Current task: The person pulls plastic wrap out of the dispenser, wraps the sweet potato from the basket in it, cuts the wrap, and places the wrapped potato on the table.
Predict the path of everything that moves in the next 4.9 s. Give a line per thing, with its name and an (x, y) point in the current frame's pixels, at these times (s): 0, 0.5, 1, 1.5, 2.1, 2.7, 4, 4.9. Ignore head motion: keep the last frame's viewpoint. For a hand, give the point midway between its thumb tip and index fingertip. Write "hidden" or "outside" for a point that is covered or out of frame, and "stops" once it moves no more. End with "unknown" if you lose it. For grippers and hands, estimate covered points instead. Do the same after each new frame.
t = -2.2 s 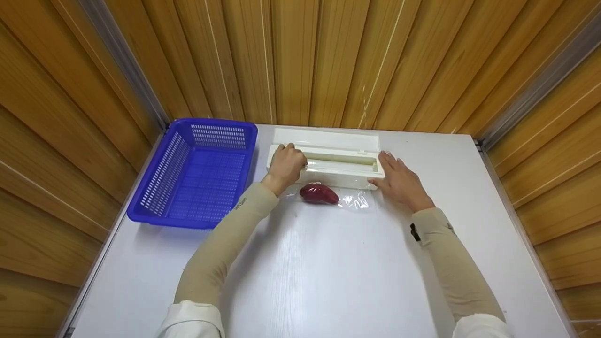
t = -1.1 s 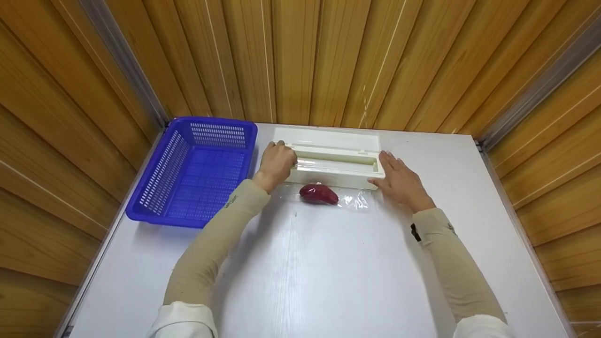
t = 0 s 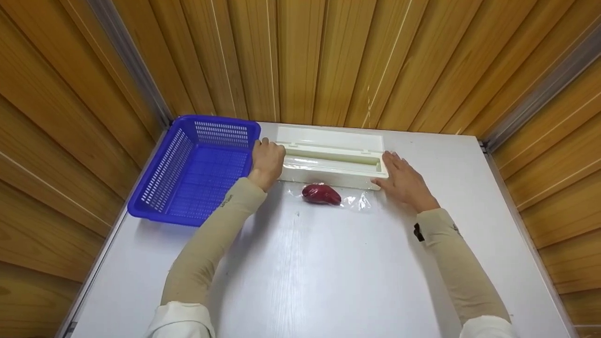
left hand: (282, 159) (284, 162) (288, 167) (289, 167) (288, 165) (289, 167) (285, 194) (289, 199)
right hand: (384, 169) (383, 176) (380, 176) (381, 177) (382, 179) (382, 184) (378, 208) (372, 213)

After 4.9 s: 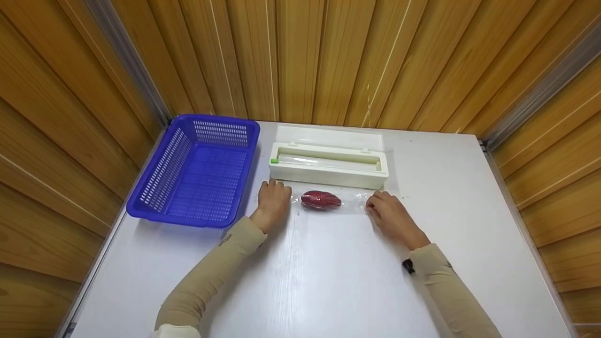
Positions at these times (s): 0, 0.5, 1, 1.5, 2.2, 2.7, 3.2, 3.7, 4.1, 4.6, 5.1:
left hand: (289, 199) (287, 198) (293, 195) (311, 197) (315, 201) (312, 199) (310, 199) (310, 203) (307, 205) stops
right hand: (372, 212) (375, 208) (363, 202) (348, 202) (344, 202) (345, 204) (343, 204) (345, 205) (344, 206) (343, 210) (343, 212)

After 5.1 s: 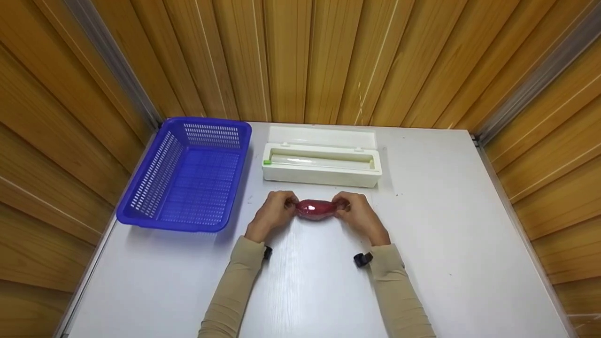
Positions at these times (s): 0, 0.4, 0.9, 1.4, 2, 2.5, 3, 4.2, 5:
red sweet potato: (316, 209) (318, 206) (318, 208) (319, 205) (320, 199) stops
clear plastic wrap sheet: (316, 209) (318, 206) (318, 208) (319, 205) (320, 199) stops
left hand: (299, 209) (302, 207) (300, 209) (302, 205) (305, 200) (305, 195) (305, 194) (311, 194) (314, 193)
right hand: (337, 212) (343, 209) (344, 209) (343, 205) (344, 202) (345, 197) stops

